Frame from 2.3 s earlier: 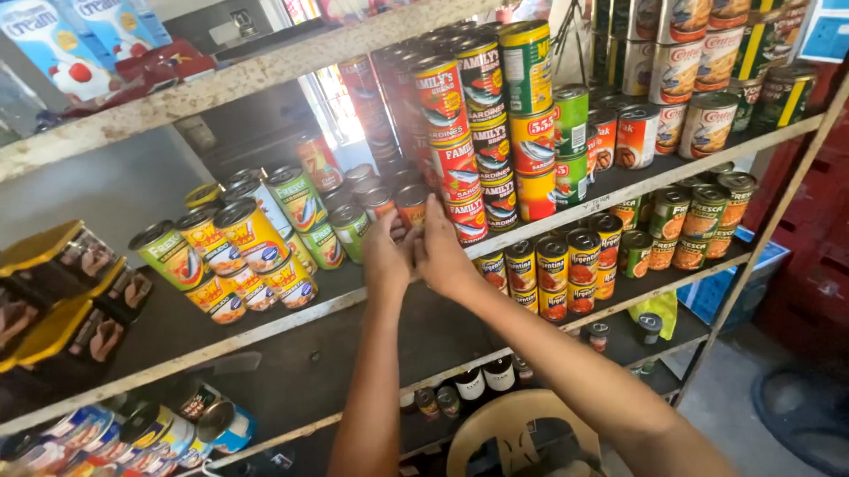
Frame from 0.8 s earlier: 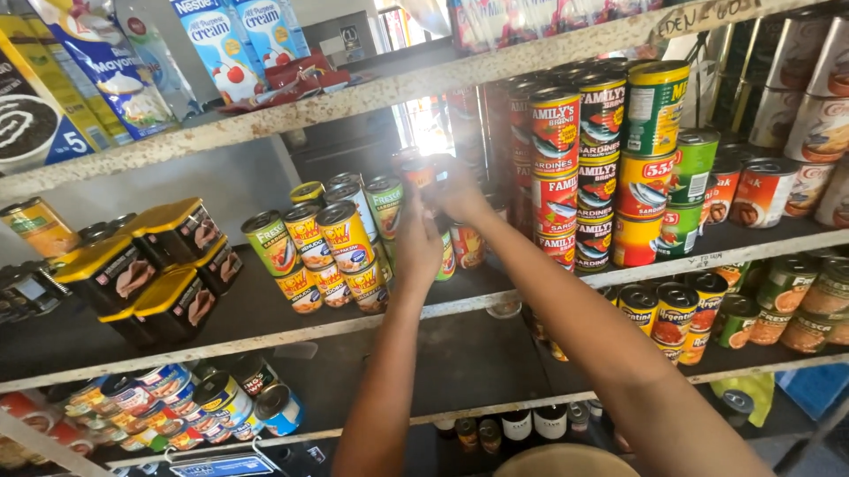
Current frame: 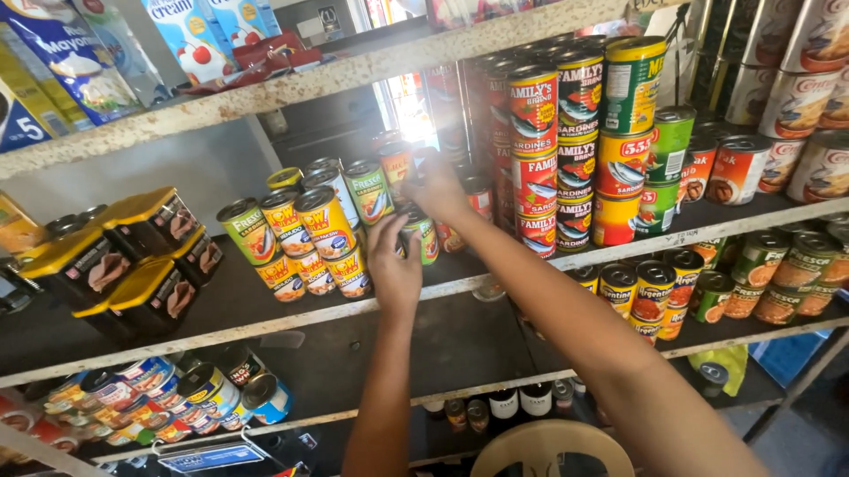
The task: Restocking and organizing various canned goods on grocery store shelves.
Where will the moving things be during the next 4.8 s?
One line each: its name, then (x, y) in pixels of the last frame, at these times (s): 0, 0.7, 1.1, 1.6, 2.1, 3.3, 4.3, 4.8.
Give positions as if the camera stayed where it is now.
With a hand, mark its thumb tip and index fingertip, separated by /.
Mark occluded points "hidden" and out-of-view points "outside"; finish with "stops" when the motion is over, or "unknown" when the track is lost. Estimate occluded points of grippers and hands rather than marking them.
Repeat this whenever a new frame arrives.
green Fresca sardine can: (419, 237) (427, 234) (452, 194) (447, 161) (440, 157) stops
orange Lucky 7 can: (450, 235) (450, 235) (450, 235) (450, 235) (450, 235) (455, 229) (458, 168) (471, 147)
left hand: (416, 232)/(403, 216) (431, 239)/(420, 228) (449, 185)/(439, 173) (443, 175)/(432, 156) (442, 196)/(430, 179) (436, 214)/(430, 202) (460, 184)/(444, 173) (461, 170)/(451, 148)
right hand: (399, 186)/(416, 153) (448, 245)/(441, 223) (467, 183)/(465, 163) (459, 161)/(457, 132) (430, 175)/(447, 148) (449, 199)/(455, 158) (463, 181)/(483, 149) (469, 177)/(477, 139)

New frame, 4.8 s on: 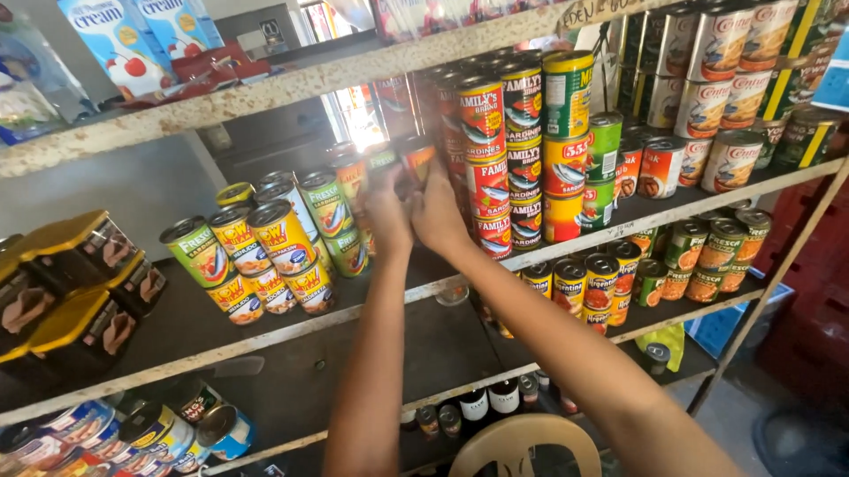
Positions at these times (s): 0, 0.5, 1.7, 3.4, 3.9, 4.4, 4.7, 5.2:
orange Lucky 7 can: (419, 163) (426, 164) hidden hidden (430, 184) stops
yellow Wow Ulam can: hidden hidden hidden hidden hidden outside (530, 467) (431, 304)
left hand: (412, 186)/(399, 165) (414, 194)/(413, 175) outside/(545, 472) unknown
right hand: (419, 193)/(425, 156) (417, 209)/(436, 173) outside/(565, 466) outside unknown

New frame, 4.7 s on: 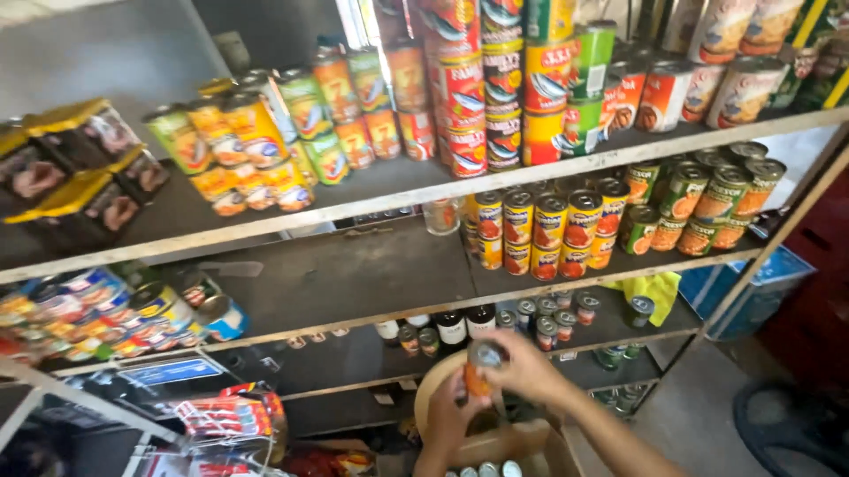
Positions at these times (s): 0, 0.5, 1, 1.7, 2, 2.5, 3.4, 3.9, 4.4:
yellow Wow Ulam can: (483, 370) (390, 199) (369, 141) (372, 128) (376, 131) (380, 133) (368, 145) stops
left hand: (489, 403)/(475, 368) (404, 230)/(387, 210) (365, 167)/(354, 143) (370, 146)/(355, 129) (367, 147)/(355, 133) (372, 144)/(357, 135) (481, 413)/(474, 401) outside outside
right hand: (486, 377)/(481, 339) (390, 205)/(388, 160) (351, 148)/(364, 104) (376, 146)/(391, 130) (380, 146)/(394, 130) (386, 147)/(397, 129) (490, 393)/(486, 388) outside outside

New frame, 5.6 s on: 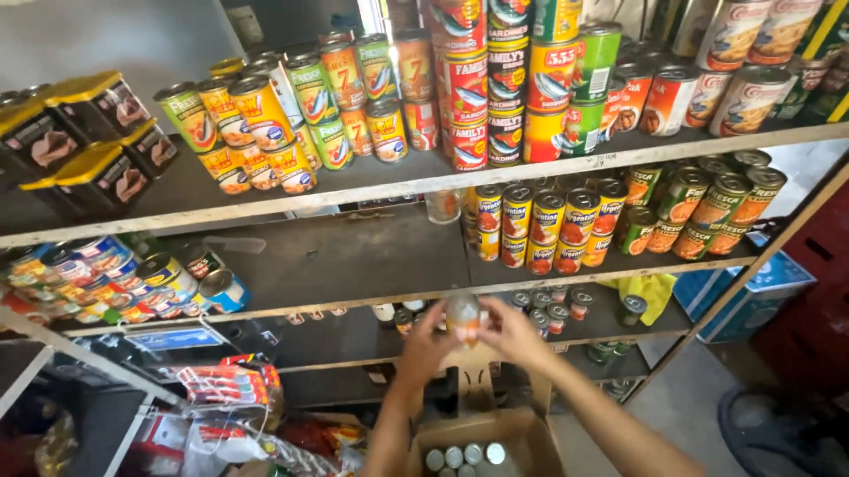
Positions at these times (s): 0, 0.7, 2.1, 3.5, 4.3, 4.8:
yellow Wow Ulam can: (463, 319) (394, 133) (374, 71) (379, 79) stops
left hand: (462, 330)/(453, 299) (379, 144)/(366, 127) (357, 96)/(353, 89) (366, 136)/(360, 117) (515, 420)/(508, 406) (516, 449)/(515, 429)
right hand: (471, 335)/(473, 305) (401, 157)/(406, 109) (384, 94)/(388, 74) (387, 114)/(392, 98) (521, 417)/(519, 402) (529, 455)/(516, 421)

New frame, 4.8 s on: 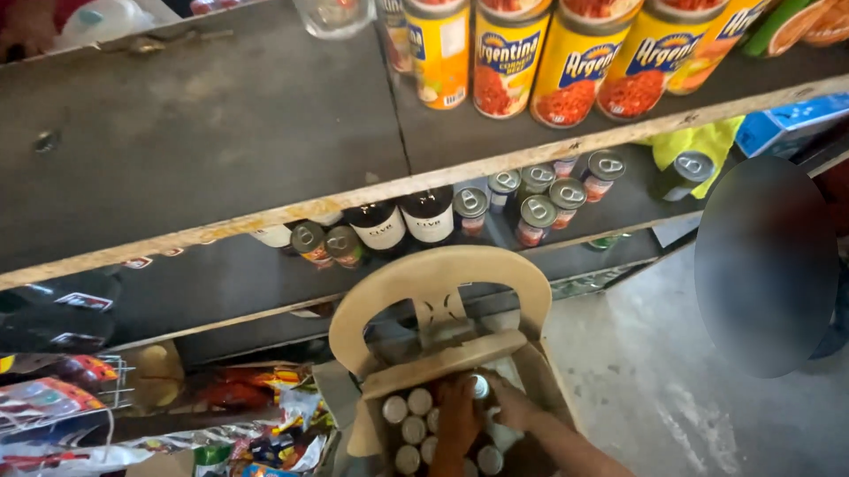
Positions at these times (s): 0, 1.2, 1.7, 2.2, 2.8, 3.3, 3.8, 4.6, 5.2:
yellow Wow Ulam can: (479, 390) (446, 428) hidden hidden hidden hidden hidden hidden hidden
left hand: (474, 410)/(473, 383) (465, 471)/(427, 394) unknown
right hand: (492, 418)/(474, 369) (464, 471)/(462, 405) unknown

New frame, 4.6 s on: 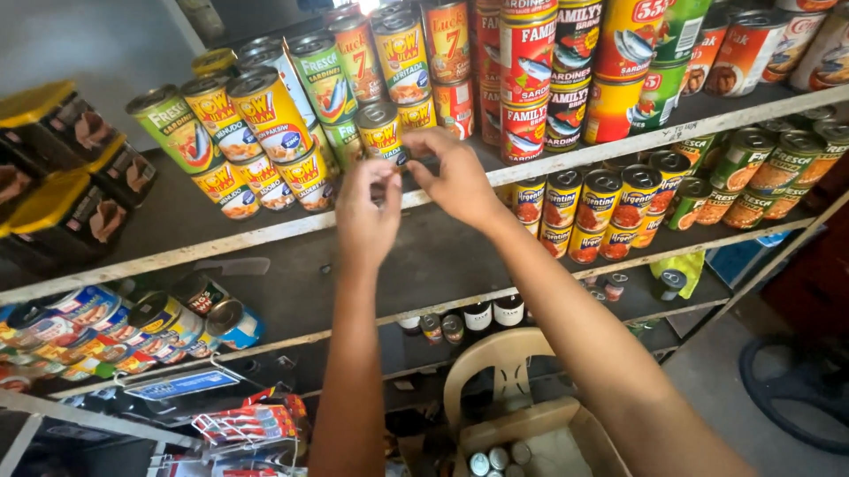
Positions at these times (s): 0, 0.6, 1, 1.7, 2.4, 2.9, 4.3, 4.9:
yellow Wow Ulam can: hidden hidden hidden (529, 425) (546, 418) (556, 396) (394, 157) (350, 98)
left hand: (398, 177)/(386, 168) (475, 311)/(465, 289) (518, 402)/(505, 386) (537, 447)/(524, 426) (544, 423)/(533, 409) (548, 387)/(533, 367) (395, 192)/(381, 169) (356, 146)/(329, 115)
right hand: (411, 168)/(406, 137) (478, 313)/(471, 298) (532, 404)/(520, 389) (528, 439)/(517, 410) (549, 433)/(540, 403) (560, 421)/(546, 383) (407, 181)/(406, 126) (364, 136)/(379, 91)

